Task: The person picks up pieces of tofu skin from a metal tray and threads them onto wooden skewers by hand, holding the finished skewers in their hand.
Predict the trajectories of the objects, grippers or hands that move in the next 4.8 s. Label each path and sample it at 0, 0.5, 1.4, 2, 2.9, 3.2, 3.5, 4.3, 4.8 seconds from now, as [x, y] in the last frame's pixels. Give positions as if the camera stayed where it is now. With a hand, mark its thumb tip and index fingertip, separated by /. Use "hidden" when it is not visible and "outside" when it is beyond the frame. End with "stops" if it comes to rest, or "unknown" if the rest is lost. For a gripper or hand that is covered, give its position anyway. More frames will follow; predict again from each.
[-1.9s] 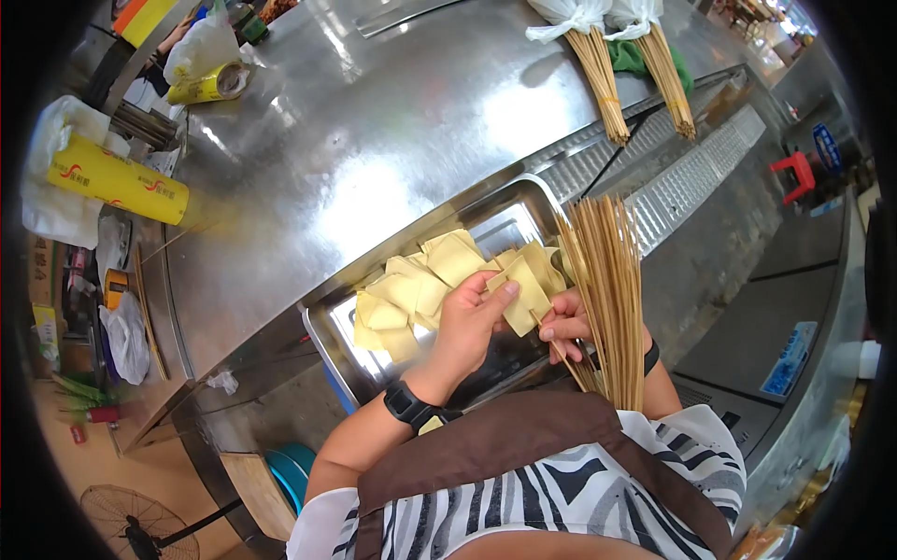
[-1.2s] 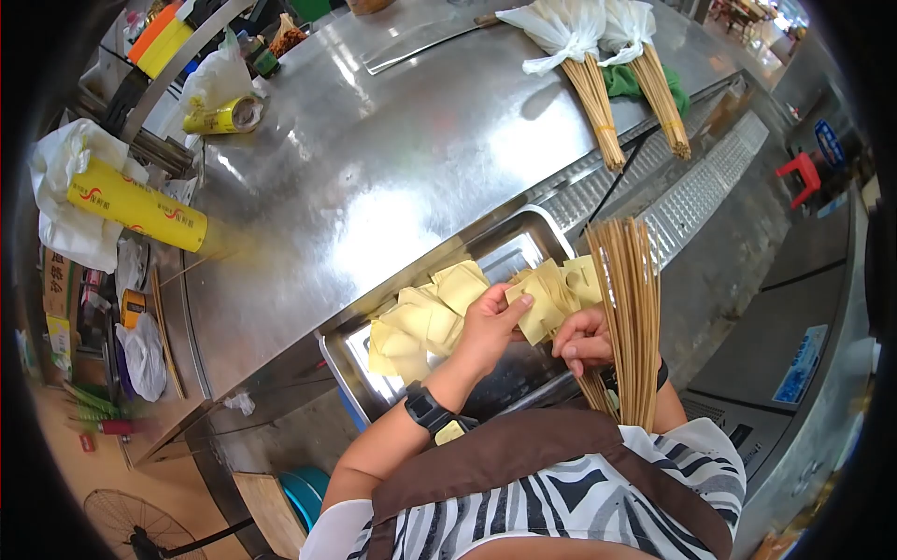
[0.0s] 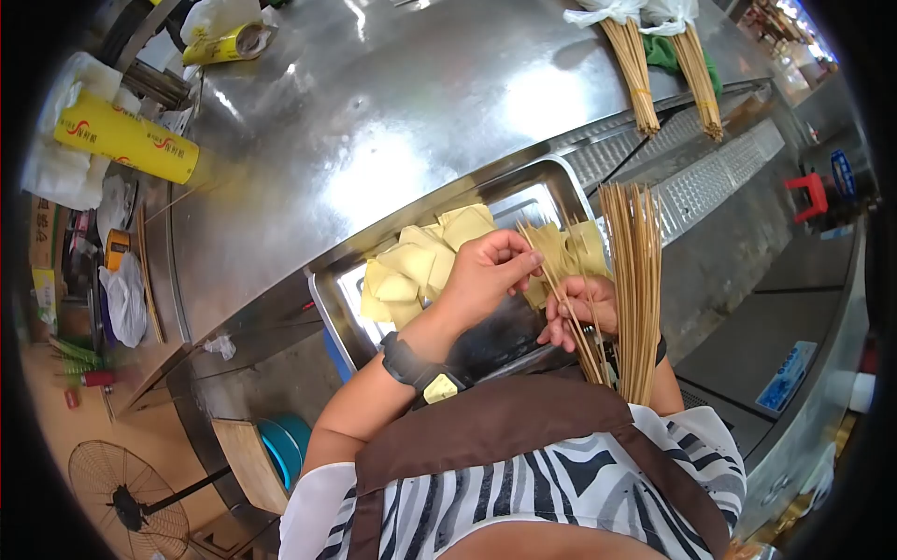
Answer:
piece of tofu skin: hidden [480, 240] [484, 239] [486, 243] [488, 202] [489, 215] [497, 234] [503, 238] [510, 248]
left hand: [534, 256]/[534, 259] [480, 277]/[482, 257] [474, 264]/[475, 260] [461, 221]/[465, 216] [484, 220]/[480, 208] [493, 231]/[480, 208] [493, 231]/[480, 196] [490, 244]/[487, 220] [494, 242]/[490, 230]
right hand: [567, 299]/[549, 314] [565, 301]/[554, 318] [559, 302]/[552, 317] [560, 311]/[547, 327] [558, 318]/[562, 332] stops

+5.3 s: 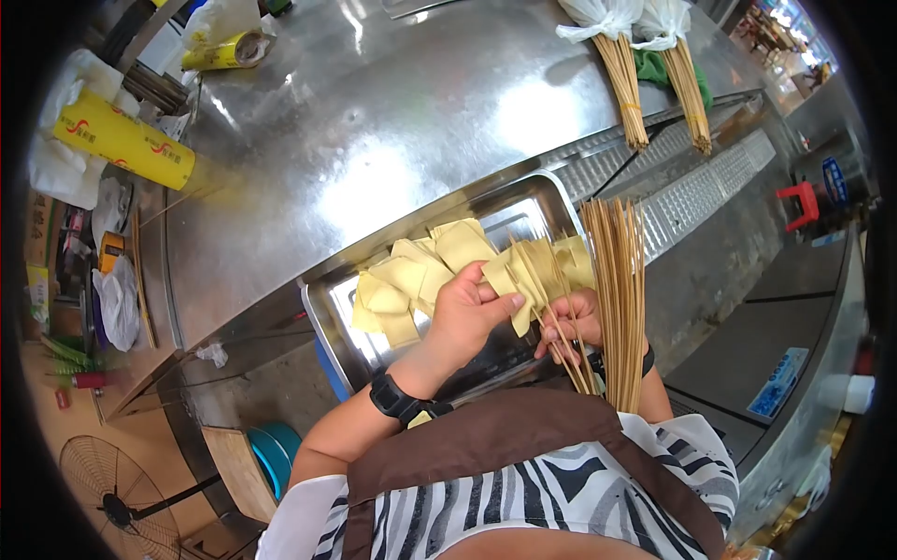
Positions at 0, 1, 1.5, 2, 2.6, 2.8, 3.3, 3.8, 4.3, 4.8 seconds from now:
bundle of bare wooden skewers: [618, 300] [641, 299] [641, 296] [627, 297] [626, 297] [625, 299] [627, 302] [620, 299] stops
piece of tofu skin: [514, 284] [532, 273] [537, 269] hidden hidden hidden hidden hidden hidden hidden
piece of tofu skin: [462, 244] [462, 244] [462, 244] [474, 253] [477, 229] [478, 220] [491, 243] [495, 251] stops
single wooden skewer: [552, 322] [571, 321] hidden hidden hidden hidden hidden hidden hidden hidden
single wooden skewer: hidden hidden hidden [549, 307] [538, 316] [535, 316] [547, 330] stops
left hand: [518, 295]/[509, 260] [520, 261]/[530, 263] [525, 265]/[519, 260] [467, 280]/[471, 264] [468, 225]/[465, 213] [474, 222]/[474, 209] [493, 259]/[489, 230] [485, 247]/[485, 226] [498, 263]/[497, 239] [475, 242]/[475, 235]
right hand: [545, 329]/[553, 339] [579, 279]/[559, 313] [567, 317]/[559, 328] [550, 314]/[542, 323] [550, 331]/[546, 340] [549, 332]/[549, 343] [552, 330]/[553, 342] [543, 330]/[550, 341] stops

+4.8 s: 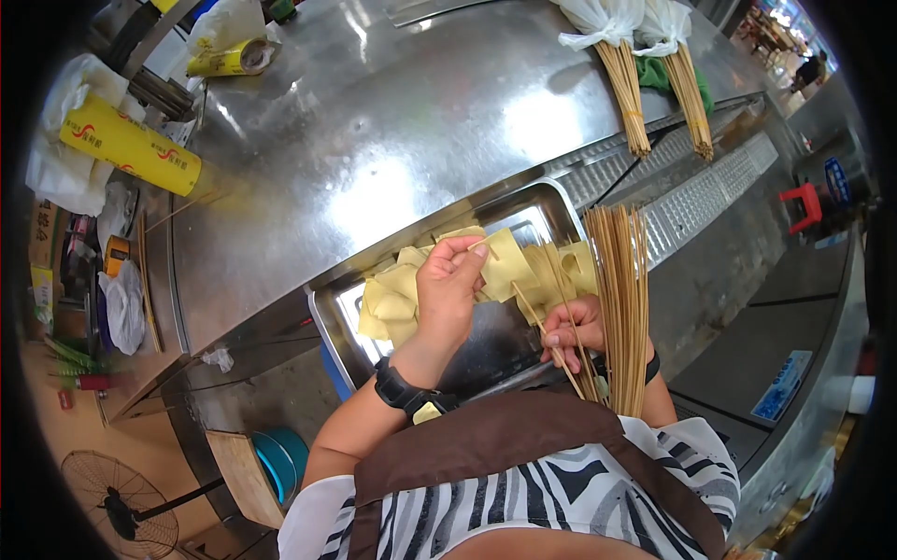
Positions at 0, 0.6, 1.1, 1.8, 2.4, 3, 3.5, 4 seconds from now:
bundle of bare wooden skewers: [622, 305] [621, 305] [623, 305] [645, 309] [633, 305] [626, 301] stops
bunch of tofu skin skewers: [559, 276] [565, 272] [566, 269] [584, 266] [563, 269] [549, 275] stops
piece of tofu skin: [503, 263] [515, 280] [524, 293] [538, 274] hidden hidden hidden hidden
single wooden skewer: [545, 333] [551, 341] [558, 347] hidden hidden hidden hidden hidden
left hand: [480, 250]/[480, 243] [512, 293]/[497, 250] [517, 285]/[521, 274] [534, 277]/[531, 262] [467, 273]/[465, 264] [469, 286]/[475, 273] [471, 280]/[470, 277] [452, 239]/[451, 234]
right hand: [547, 336]/[553, 345] [550, 334]/[553, 343] [551, 323]/[553, 330] [580, 311]/[563, 328] [557, 320]/[543, 329] [550, 319]/[549, 327] [550, 315]/[549, 325] [550, 321]/[548, 333]

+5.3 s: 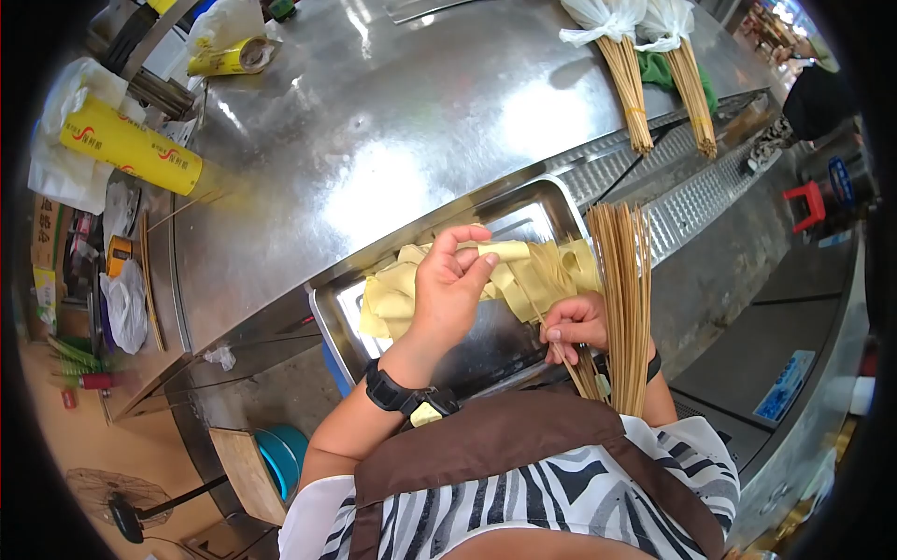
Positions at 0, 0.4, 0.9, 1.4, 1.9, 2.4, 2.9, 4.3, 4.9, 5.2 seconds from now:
bundle of bare wooden skewers: [624, 302] [624, 302] [621, 303] [619, 300] [616, 300] [614, 289] [618, 297] [603, 284] [617, 295] [619, 301]
bunch of tofu skin skewers: [554, 277] [557, 275] [558, 273] [553, 272] [554, 265] [554, 252] [553, 254] [543, 244] [546, 246] [544, 251]
piece of tofu skin: [503, 253] [509, 257] [515, 272] [506, 255] [504, 263] [511, 269] [508, 270] [495, 260] [504, 264] [509, 269]
single wooden skewer: [549, 332] [549, 331] [550, 330] [547, 328] [544, 329] [547, 330] [547, 336] [532, 317] [543, 331] [550, 333]
left hand: [494, 259]/[488, 237] [494, 251]/[494, 231] [507, 275]/[504, 248] [485, 243]/[487, 233] [508, 276]/[496, 237] [513, 280]/[514, 255] [502, 264]/[511, 253] [487, 260]/[491, 248] [508, 259]/[506, 252] [512, 265]/[518, 262]
right hand: [550, 332]/[548, 341] [549, 331]/[549, 340] [548, 329]/[549, 339] [545, 328]/[546, 337] [541, 322]/[543, 332] [539, 313]/[542, 315] [536, 317]/[537, 319] [525, 308]/[532, 313] [536, 307]/[540, 313] [542, 298]/[548, 307]

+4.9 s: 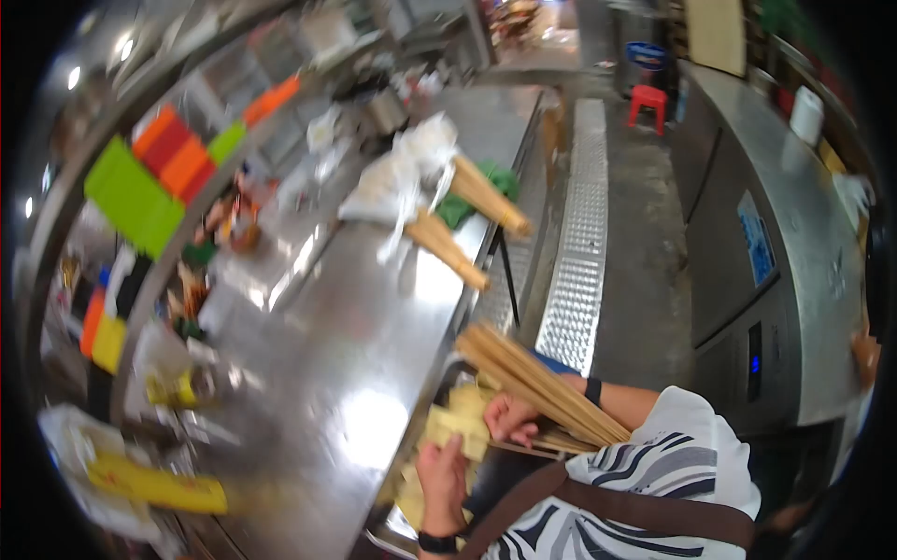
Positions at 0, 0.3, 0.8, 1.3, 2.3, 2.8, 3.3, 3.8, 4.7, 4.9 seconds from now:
bunch of tofu skin skewers: [471, 403] [473, 406] [482, 402] [496, 397] [485, 405] [480, 414] stops
piece of tofu skin: [457, 433] [463, 433] [475, 421] hidden hidden hidden hidden hidden hidden hidden
single wooden skewer: hidden hidden hidden hidden [505, 427] [507, 433] [507, 434] [503, 435] [507, 444] [503, 446]
left hand: [454, 430]/[452, 426] [462, 429]/[467, 423] [478, 420]/[475, 415] [472, 393]/[468, 388] [464, 410]/[461, 412] [448, 459]/[442, 451] [449, 458]/[448, 454] [448, 463]/[449, 457] [417, 442]/[423, 438] [423, 436]/[427, 432]

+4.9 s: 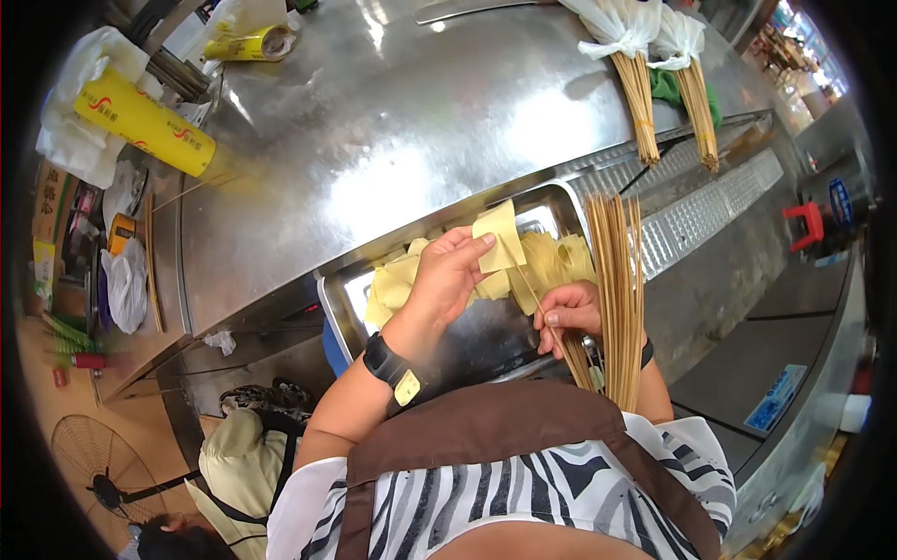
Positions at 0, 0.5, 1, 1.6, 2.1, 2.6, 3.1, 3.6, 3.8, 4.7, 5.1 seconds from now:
piece of tofu skin: [499, 238] [490, 231] [491, 229] [516, 268] [509, 252] [520, 264] [527, 268] [537, 262] [542, 258] hidden hidden
single wooden skewer: [544, 314] [541, 312] [542, 317] [544, 320] [545, 318] [548, 322] [553, 333] [558, 332] hidden hidden hidden
single wooden skewer: hidden hidden hidden hidden hidden hidden hidden hidden hidden [589, 286] [558, 305]
left hand: [482, 232]/[489, 232] [487, 228]/[490, 217] [498, 245]/[477, 212] [507, 268]/[508, 243] [491, 245]/[492, 230] [511, 271]/[500, 242] [516, 276]/[518, 257] [523, 266]/[527, 257] [530, 261]/[534, 254] [578, 243]/[573, 245] [535, 255]/[531, 259]
right hand: [547, 315]/[539, 328] [545, 316]/[539, 330] [543, 316]/[538, 330] [544, 315]/[539, 329] [545, 313]/[540, 328] [547, 313]/[549, 318] [544, 315]/[551, 307] [544, 300]/[556, 278] [550, 291]/[561, 273] [544, 316]/[529, 321] [560, 289]/[544, 312]

